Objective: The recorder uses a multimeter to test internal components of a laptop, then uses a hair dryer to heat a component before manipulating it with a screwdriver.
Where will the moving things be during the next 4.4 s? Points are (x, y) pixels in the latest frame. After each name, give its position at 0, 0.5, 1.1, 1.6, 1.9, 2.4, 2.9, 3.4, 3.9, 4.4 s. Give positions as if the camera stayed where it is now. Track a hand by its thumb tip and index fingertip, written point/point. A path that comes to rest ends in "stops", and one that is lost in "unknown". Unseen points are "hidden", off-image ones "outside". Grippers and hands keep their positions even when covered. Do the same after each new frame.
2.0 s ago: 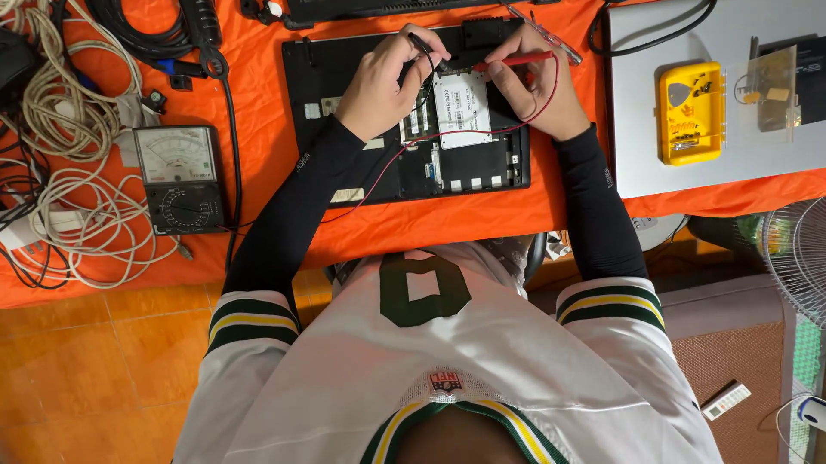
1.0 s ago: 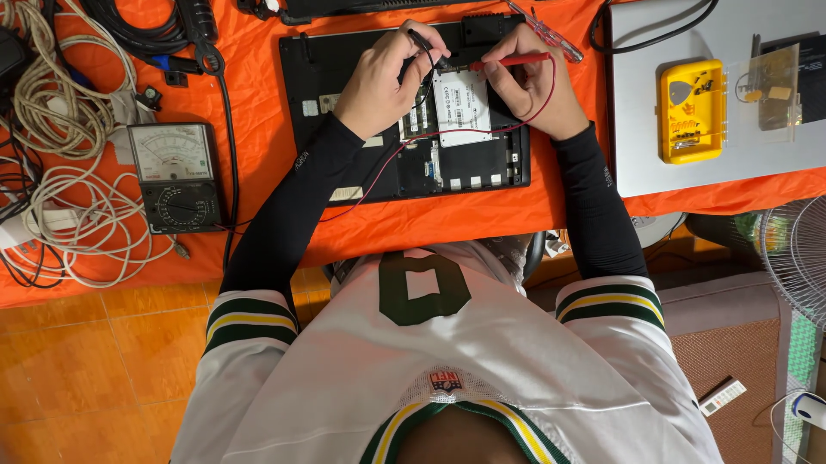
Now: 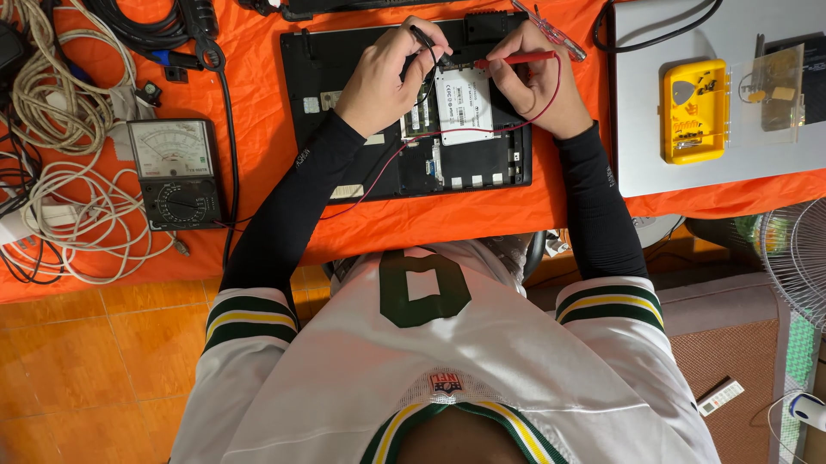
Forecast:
left hand: (433, 49)/(437, 47) (435, 49)/(439, 47) (448, 45)/(442, 36) (438, 43)/(437, 35) (428, 44)/(429, 30) (430, 43)/(429, 41) stops
right hand: (493, 60)/(499, 58) (495, 61)/(503, 59) (505, 59)/(515, 60) (502, 58)/(513, 59) (506, 57)/(518, 57) (502, 56)/(509, 57) stops

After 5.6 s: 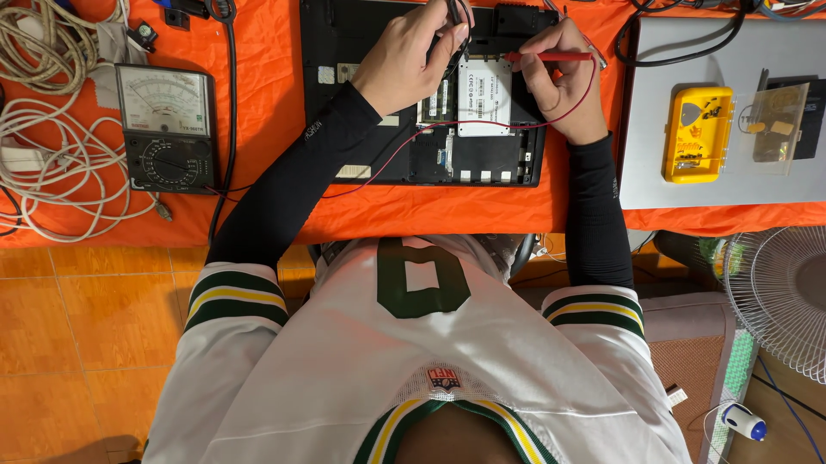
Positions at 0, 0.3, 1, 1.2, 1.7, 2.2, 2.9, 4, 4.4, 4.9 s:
red multimeter probe: (554, 57) (553, 58) (538, 46) (532, 35) (532, 42) (533, 37) (536, 31) stops
black multimeter probe: (456, 13) (456, 13) (445, 1) outside (442, 7) (441, 3) outside stops
left hand: (463, 29)/(461, 22) (463, 30)/(461, 24) (456, 17)/(460, 13) (453, 9)/outside (448, 29)/(450, 24) (448, 29)/(455, 20) (450, 18)/(456, 12) (453, 18)/(458, 4) stops
right hand: (529, 54)/(532, 52) (526, 55)/(532, 54) (513, 45)/(518, 42) (506, 36)/(512, 40) (504, 41)/(513, 43) (505, 39)/(514, 49) (508, 31)/(514, 36) stops

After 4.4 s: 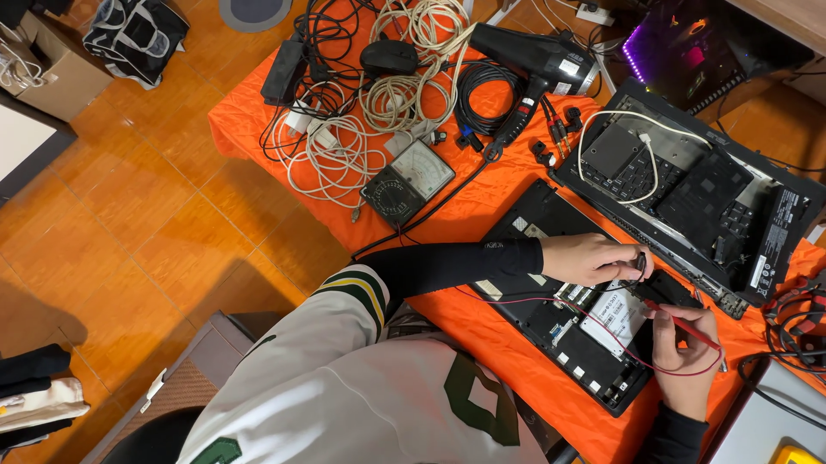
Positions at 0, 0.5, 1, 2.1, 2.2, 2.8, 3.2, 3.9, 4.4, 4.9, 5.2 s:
red multimeter probe: (687, 327) (689, 325) (688, 323) (685, 322) (683, 321) (681, 325) (688, 327) (700, 335) (705, 336) (711, 341) (669, 335)
black multimeter probe: (640, 262) (641, 261) (639, 260) (640, 259) (638, 259) (636, 263) (635, 260) (637, 275) (639, 275) (647, 277) (658, 298)
left hand: (635, 276)/(645, 276) (635, 275)/(644, 275) (633, 271)/(646, 270) (633, 271)/(645, 270) (632, 270)/(644, 271) (631, 275)/(643, 274) (634, 275)/(640, 273) (635, 282)/(642, 282) (636, 283)/(643, 282) (642, 287)/(653, 284) (638, 307)/(674, 323)
right hand: (663, 312)/(666, 316) (663, 312)/(665, 315) (663, 307)/(664, 313) (659, 307)/(662, 312) (658, 306)/(662, 311) (656, 310)/(659, 314) (657, 313)/(658, 313) (662, 320)/(665, 321) (666, 321)/(670, 326) (683, 326)/(683, 327) (660, 303)/(670, 289)

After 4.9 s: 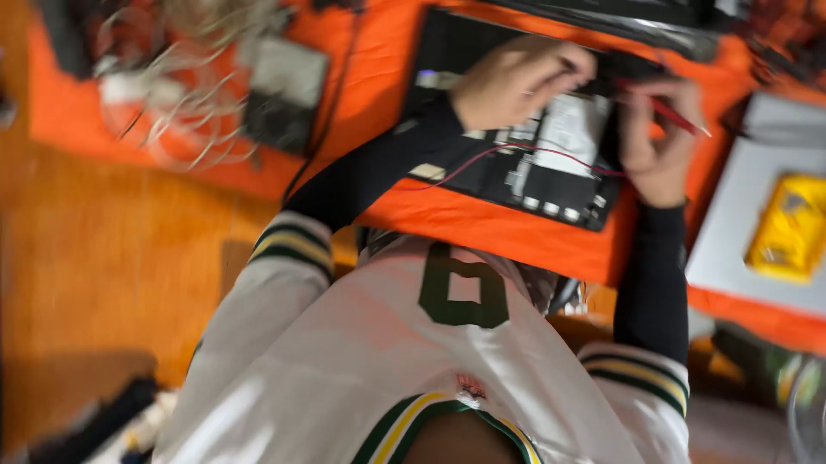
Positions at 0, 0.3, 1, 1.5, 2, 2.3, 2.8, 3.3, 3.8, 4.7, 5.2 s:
red multimeter probe: (663, 110) (606, 136) (405, 36) outside outside stops
black multimeter probe: (570, 64) (595, 84) hidden hidden (252, 19) stops
silver SSD with white label: (568, 134) (568, 134) (568, 134) (550, 121) (558, 121) (557, 72) (552, 41) (554, 40) (543, 71) (556, 40) (554, 44)
left hand: (572, 78)/(580, 69) (572, 107)/(614, 111) outside outside (531, 42)/(540, 11) (525, 51)/(541, 24) (526, 48)/(542, 31) (526, 47)/outside (527, 94)/(567, 19) (531, 82)/(538, 29) (514, 52)/(522, 31)
right hand: (634, 98)/(635, 99) (597, 89)/(605, 62) (604, 70)/(615, 47) (555, 122)/(603, 50) (546, 161)/(574, 77) (545, 127)/(594, 19) (561, 88)/(559, 86) (577, 82)/(567, 88) (565, 92)/(556, 105) (529, 105)/(571, 30) (557, 85)/(569, 53)

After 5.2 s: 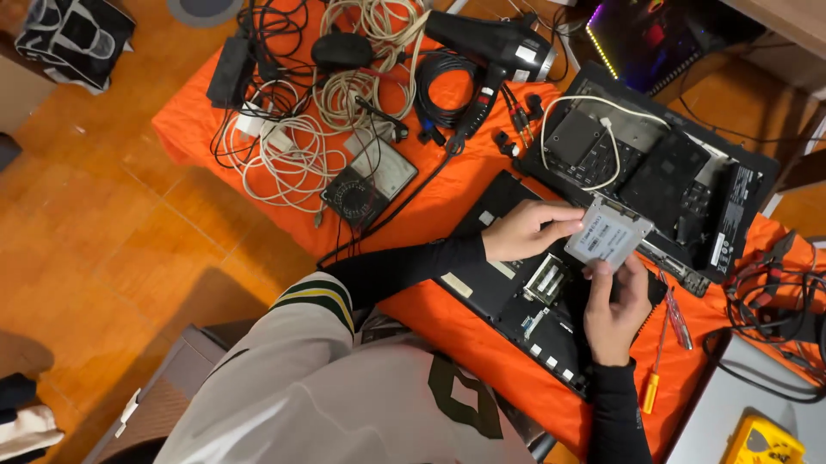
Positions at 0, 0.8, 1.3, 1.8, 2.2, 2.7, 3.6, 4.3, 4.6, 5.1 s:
silver SSD with white label: (608, 235) (620, 250) (612, 247) (610, 244) (612, 242) (607, 243) (609, 241) (607, 236) (611, 236) (613, 241)
left hand: (577, 227)/(586, 215) (587, 250)/(606, 212) (577, 245)/(599, 207) (574, 246)/(596, 206) (579, 243)/(598, 207) (580, 237)/(600, 206) (576, 239)/(597, 189) (575, 234)/(593, 188) (575, 236)/(593, 189) (584, 245)/(595, 199)
right hand: (602, 264)/(617, 246) (628, 287)/(633, 263) (621, 281)/(622, 258) (618, 276)/(618, 255) (619, 275)/(619, 255) (613, 276)/(616, 255) (612, 273)/(613, 254) (610, 268)/(612, 249) (614, 266)/(615, 244) (619, 272)/(617, 254)

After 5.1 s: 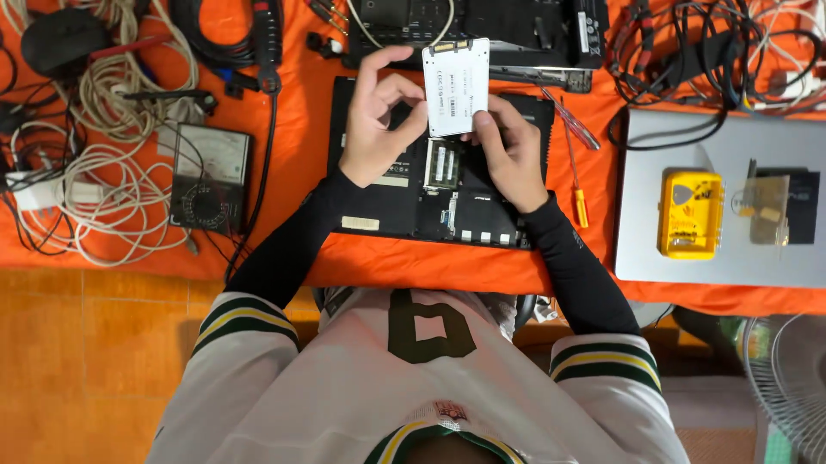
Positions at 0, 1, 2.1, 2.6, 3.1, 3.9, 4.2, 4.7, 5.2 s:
silver SSD with white label: (456, 86) (445, 113) (234, 39) (180, 70) (162, 35) (387, 30) (394, 31) (405, 31) (389, 44)
black hair dryer: (266, 32) (266, 32) hidden outside outside (620, 76) (560, 79) (577, 71) (597, 67)
left hand: (429, 109)/(407, 51) (440, 120)/(433, 96) (221, 45)/outside (158, 69)/(141, 24) (152, 63)/(163, 10) (390, 49)/outside unknown
right hand: (480, 115)/(471, 96) (473, 137)/(446, 146) outside (221, 2)/outside outside (553, 132)/(557, 143) (547, 139)/(557, 127) (544, 137)/(549, 133) (541, 136)/(539, 140)

